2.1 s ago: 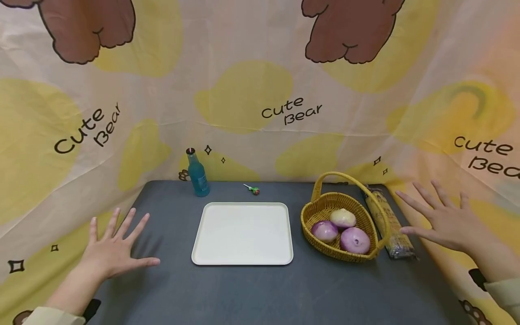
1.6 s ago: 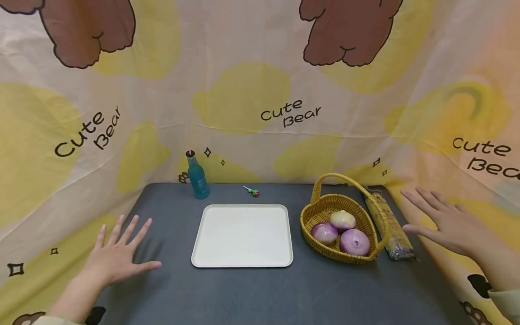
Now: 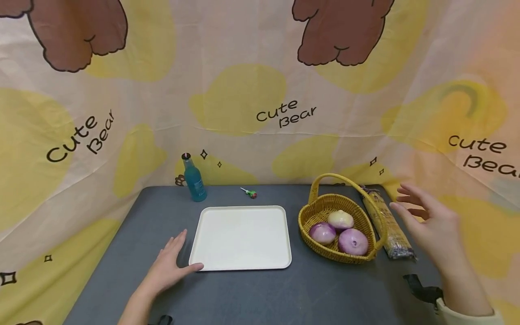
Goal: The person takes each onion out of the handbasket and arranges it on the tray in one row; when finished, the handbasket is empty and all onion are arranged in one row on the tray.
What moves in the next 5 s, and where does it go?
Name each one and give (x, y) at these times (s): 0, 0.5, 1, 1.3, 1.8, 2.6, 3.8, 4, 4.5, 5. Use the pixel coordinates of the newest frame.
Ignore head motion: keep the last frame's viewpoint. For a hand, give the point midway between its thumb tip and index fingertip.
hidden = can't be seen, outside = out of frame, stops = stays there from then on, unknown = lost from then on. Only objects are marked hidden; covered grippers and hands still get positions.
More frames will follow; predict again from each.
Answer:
dark purple onion: (323, 234) (323, 234) (323, 234) (323, 234) (323, 234) (319, 233) (318, 217) (313, 216) (299, 215) (286, 217)
left hand: (190, 247) (194, 252) (198, 255) stops
right hand: (394, 198) (364, 207) (332, 216) (326, 220) (321, 222) (314, 227) (316, 215) (310, 213) (296, 213) (282, 216)

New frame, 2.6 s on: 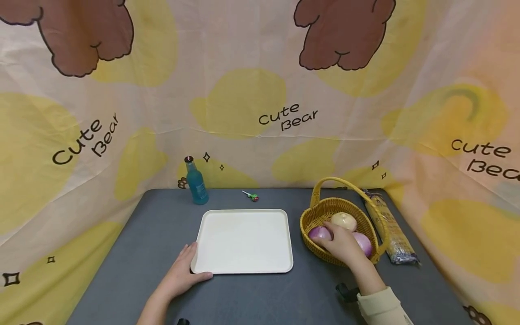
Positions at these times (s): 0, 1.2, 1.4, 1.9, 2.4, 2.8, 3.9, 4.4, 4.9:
dark purple onion: (321, 237) (320, 220) (314, 219) (301, 218) (288, 220) (278, 221) (254, 221) (240, 222) (226, 224)
right hand: (316, 230) (317, 218) (312, 216) (298, 216) (284, 218) (273, 220) (249, 220) (234, 221) (220, 223)

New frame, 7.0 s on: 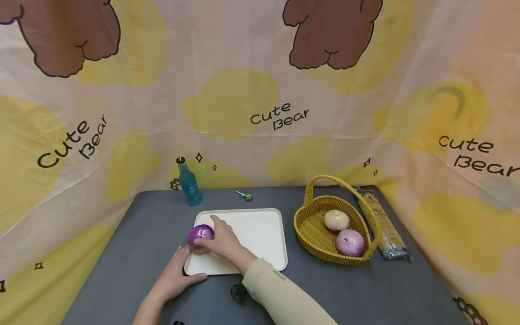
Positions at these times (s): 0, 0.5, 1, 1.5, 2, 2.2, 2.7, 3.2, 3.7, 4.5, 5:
right hand: (200, 228) (202, 222) (210, 218) (219, 216) (232, 215) (238, 215) (250, 215) (266, 215) (287, 216) (317, 216) (328, 219)

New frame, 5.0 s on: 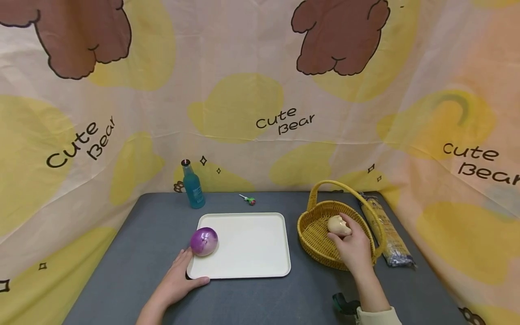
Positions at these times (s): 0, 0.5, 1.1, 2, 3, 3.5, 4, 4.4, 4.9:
light purple onion: (356, 249) (356, 249) (349, 245) (341, 239) (318, 227) (302, 228) (291, 226) (282, 227) (273, 228)
right hand: (332, 223) (339, 228) (340, 245) (336, 237) (312, 225) (296, 226) (286, 226) (277, 225) (266, 226)

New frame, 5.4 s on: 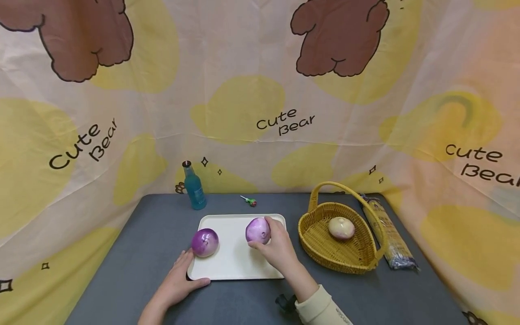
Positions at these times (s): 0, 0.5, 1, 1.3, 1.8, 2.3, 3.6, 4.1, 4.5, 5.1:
light purple onion: (258, 231) (247, 234) (241, 236) stops
right hand: (253, 231) (242, 232) (236, 235) (235, 236) (233, 235) (232, 235) (232, 237) (235, 236) (238, 232) (246, 223)

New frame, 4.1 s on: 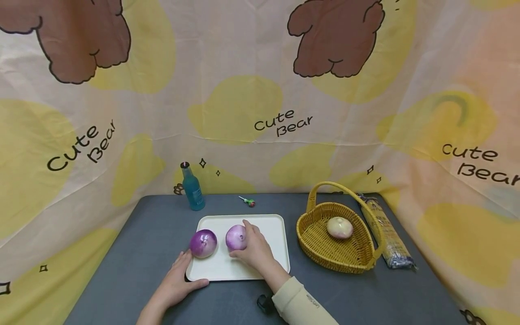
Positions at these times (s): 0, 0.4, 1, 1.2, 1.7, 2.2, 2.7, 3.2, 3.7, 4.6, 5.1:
right hand: (234, 237) (236, 233) (245, 224) (249, 222) (263, 218) (276, 218) (295, 217) (314, 216) (326, 212) (335, 224) (333, 223)

